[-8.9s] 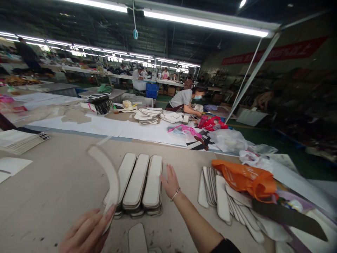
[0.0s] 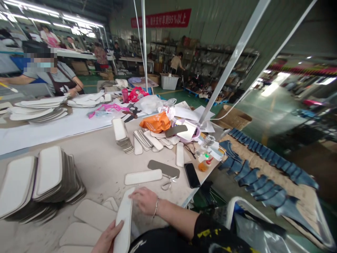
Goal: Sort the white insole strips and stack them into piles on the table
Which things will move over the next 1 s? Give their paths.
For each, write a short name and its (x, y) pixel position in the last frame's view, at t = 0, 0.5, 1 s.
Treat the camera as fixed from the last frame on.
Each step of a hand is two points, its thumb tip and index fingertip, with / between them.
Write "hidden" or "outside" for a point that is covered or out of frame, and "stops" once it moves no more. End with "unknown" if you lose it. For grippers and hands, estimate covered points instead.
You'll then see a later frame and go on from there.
white insole strip: (124, 219) (120, 207) (139, 191)
white insole strip: (143, 176) (142, 171) (136, 175)
left hand: (126, 223)/(127, 216) (125, 207)/(121, 202) (142, 189)/(139, 187)
right hand: (137, 207)/(128, 198) (150, 175)/(150, 173) (146, 190)/(143, 187)

